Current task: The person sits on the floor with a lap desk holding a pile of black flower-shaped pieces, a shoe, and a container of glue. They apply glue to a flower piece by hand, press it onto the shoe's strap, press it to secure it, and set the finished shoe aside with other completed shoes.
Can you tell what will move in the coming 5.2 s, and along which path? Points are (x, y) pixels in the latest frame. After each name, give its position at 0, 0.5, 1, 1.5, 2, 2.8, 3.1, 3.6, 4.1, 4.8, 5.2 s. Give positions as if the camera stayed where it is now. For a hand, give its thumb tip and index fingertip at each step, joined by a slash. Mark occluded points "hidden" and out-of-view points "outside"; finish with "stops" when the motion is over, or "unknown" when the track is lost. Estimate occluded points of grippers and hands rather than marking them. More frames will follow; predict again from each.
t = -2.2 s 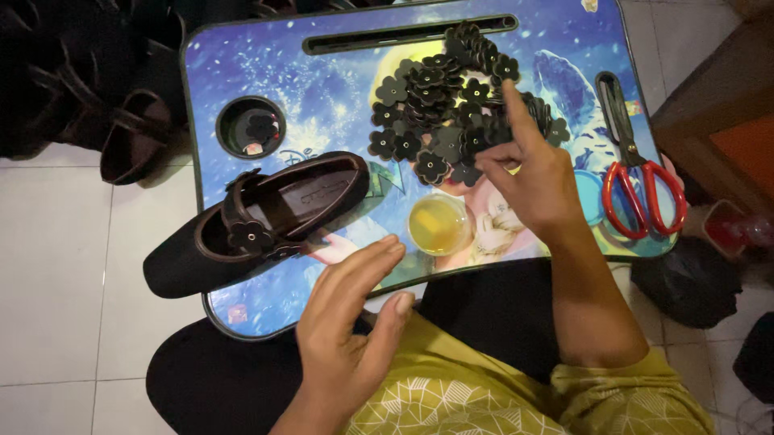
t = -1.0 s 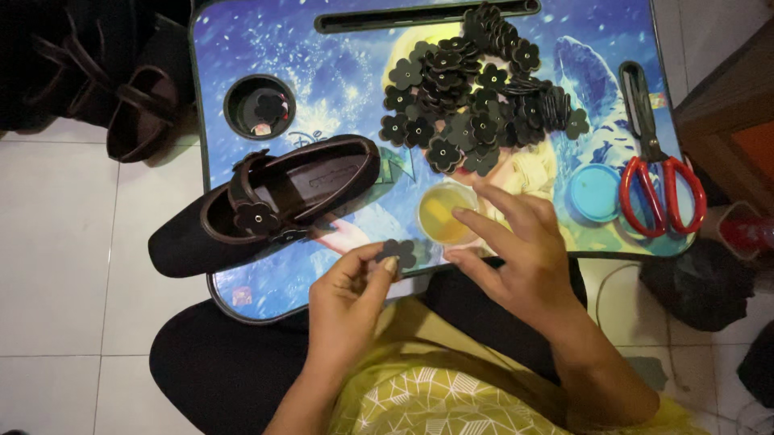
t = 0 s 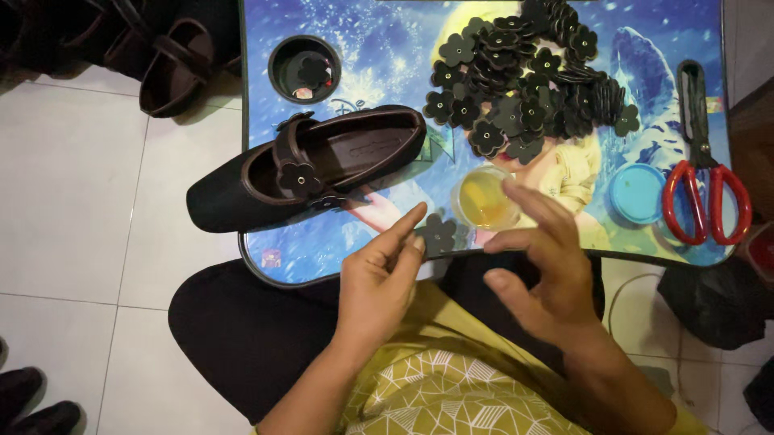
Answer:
black strap shoe with flowers: (305, 169) (305, 169) (305, 169) (305, 169) (305, 169) (305, 160) (302, 183) (309, 184) stops
black flower piece: (437, 234) (438, 240) (429, 238) (414, 232) (386, 245) (358, 186) (347, 215) stops
left hand: (420, 243)/(424, 208) (421, 251)/(406, 197) (405, 250)/(382, 188) (390, 242)/(364, 179) (364, 247)/(344, 182) (280, 140)/(234, 88) (284, 200)/(248, 139) (288, 202)/(256, 147) (311, 211)/(257, 148) (329, 216)/(256, 144) (327, 206)/(269, 138)
right hand: (485, 268)/(493, 245) (478, 263)/(449, 244) (471, 250)/(449, 236) (460, 244)/(430, 230) (416, 238)/(413, 221) (384, 180)/(368, 107) (368, 203)/(349, 129) (372, 212)/(372, 133) (368, 214)/(378, 140) (364, 217)/(378, 146) (361, 218)/(368, 140)

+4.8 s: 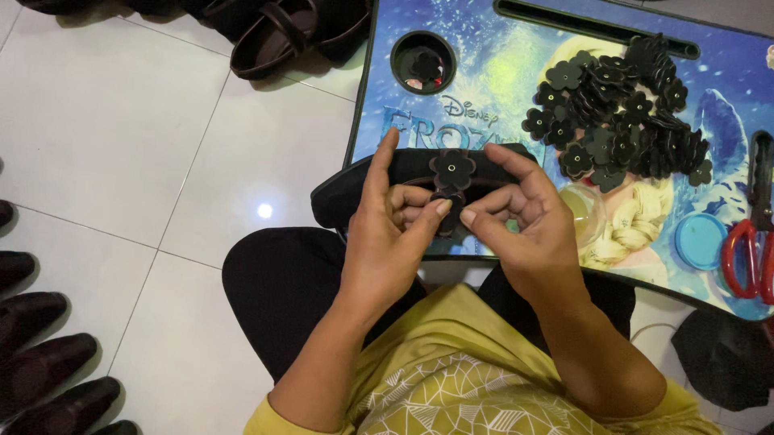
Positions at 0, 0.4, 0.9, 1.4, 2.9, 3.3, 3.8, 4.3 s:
black strap shoe with flowers: (426, 179) (425, 176) (428, 174) (427, 180) (444, 175) (433, 171) (440, 179) (442, 179)
left hand: (443, 209)/(388, 131) (443, 200)/(397, 128) (443, 190)/(394, 119) (442, 205)/(397, 128) (466, 184)/(430, 108) (431, 164)/(442, 116) (433, 218)/(310, 169) (459, 246)/(363, 194)
right hand: (468, 217)/(490, 155) (464, 217)/(483, 148) (446, 211)/(502, 114) (493, 191)/(575, 140) (466, 173)/(525, 81) (473, 150)/(477, 82) (490, 232)/(622, 148) (468, 273)/(534, 228)

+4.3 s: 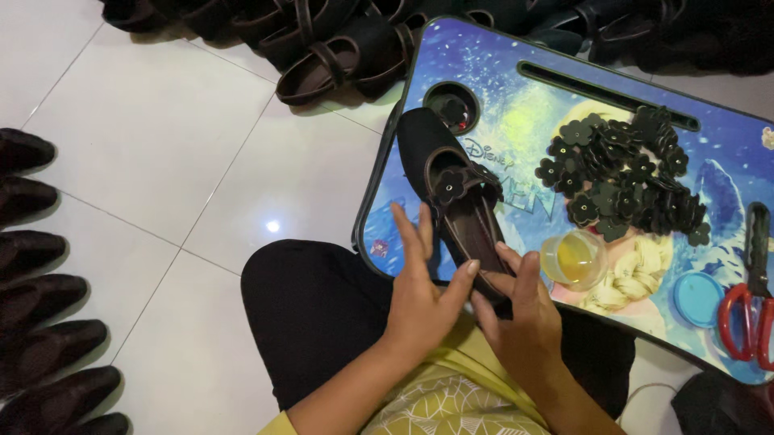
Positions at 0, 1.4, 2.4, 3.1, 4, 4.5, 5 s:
black strap shoe with flowers: (457, 203) (88, 364) outside hidden hidden hidden hidden
black strap shoe: hidden hidden hidden outside outside outside (142, 134)
black strap shoe: hidden hidden hidden outside outside outside (147, 103)
left hand: (467, 265)/(384, 209) (134, 334)/(136, 330) (191, 344)/(162, 366) (322, 24)/(272, 7) outside outside (132, 92)/(129, 84)
right hand: (472, 294)/(538, 253) (377, 239)/(421, 182) (371, 245)/(411, 190) (393, 249)/(441, 191) unknown

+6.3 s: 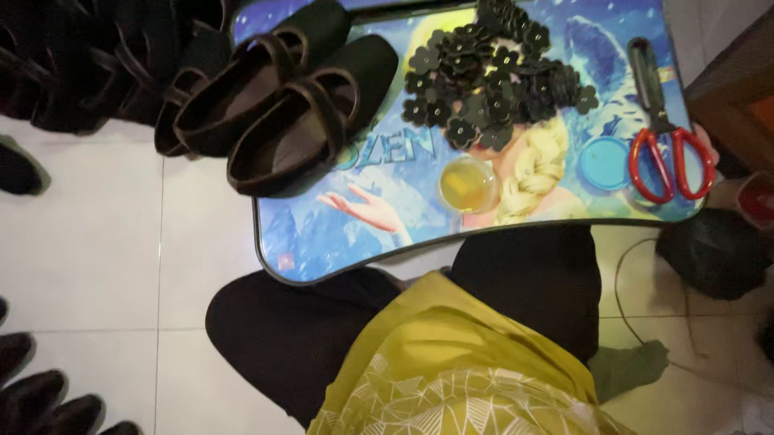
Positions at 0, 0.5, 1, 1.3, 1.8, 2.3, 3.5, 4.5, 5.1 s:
black flower piece: hidden hidden hidden hidden (500, 117) (465, 202) (421, 215) (444, 238) (441, 236)
left hand: (291, 206)/(229, 153) (327, 248)/(289, 215) (331, 262)/(305, 238) (330, 261)/(305, 243) (394, 231)/(390, 207) (444, 204)/(432, 175) (412, 226)/(399, 195) (425, 248)/(402, 196) (418, 243)/(392, 193)

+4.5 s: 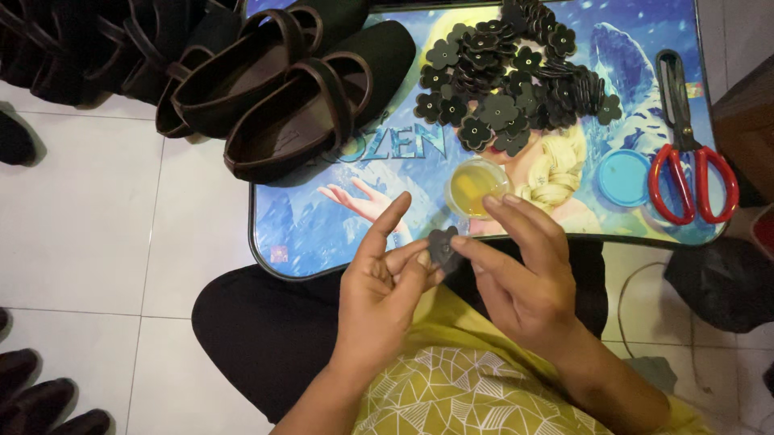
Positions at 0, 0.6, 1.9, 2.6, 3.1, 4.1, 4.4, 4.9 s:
black strap shoe: (319, 104) (319, 104) (319, 104) (315, 216) (307, 218) (306, 216) (311, 218) (325, 211)
black flower piece: (444, 248) (442, 244) (448, 219) (352, 259) (335, 256) (318, 250) (315, 248) (305, 235)
left hand: (423, 256)/(403, 199) (416, 250)/(393, 195) (359, 179)/(330, 142) (335, 264)/(314, 245) (354, 283)/(318, 253) (319, 252)/(309, 269) (313, 244)/(307, 259) (311, 232)/(304, 239)
right hand: (481, 262)/(458, 240) (466, 270)/(445, 251) (468, 226)/(500, 164) (376, 253)/(375, 162) (359, 250)/(361, 168) (357, 258)/(367, 171) (402, 274)/(421, 201) (469, 286)/(499, 229)

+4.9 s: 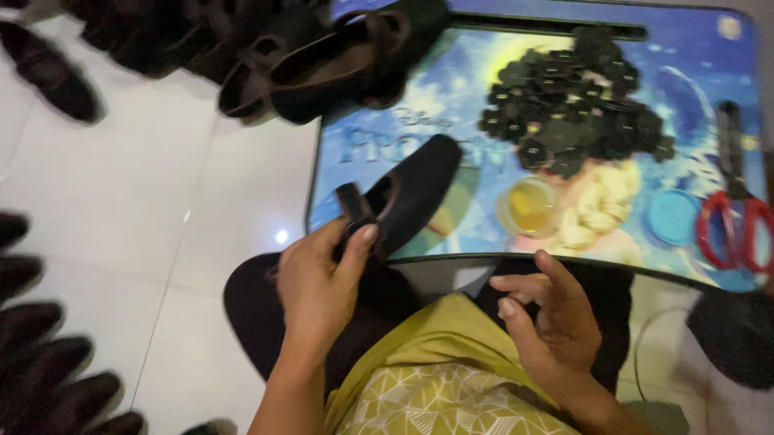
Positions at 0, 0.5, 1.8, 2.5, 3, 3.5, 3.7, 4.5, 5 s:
black strap shoe: (389, 211) (354, 199) (407, 174) stops
black flower piece: (364, 231) (319, 232) hidden hidden hidden hidden hidden hidden hidden
black flower piece: hidden hidden (559, 225) (460, 243) (479, 240) (504, 252) (502, 254) (498, 250) (477, 245)
left hand: (371, 229)/(360, 235) (327, 227)/(334, 224) (547, 227)/(548, 206) (457, 255)/(439, 214) (463, 247)/(452, 203) (480, 254)/(466, 203) (476, 257)/(461, 201) (468, 251)/(450, 199) (453, 250)/(435, 199)
right hand: (508, 303)/(548, 252) (584, 177)/(639, 117) (577, 243)/(589, 167) (522, 243)/(540, 210) (544, 260)/(566, 243) (536, 277)/(512, 254) (543, 273)/(520, 248) (534, 283)/(515, 261) (525, 235)/(552, 219)

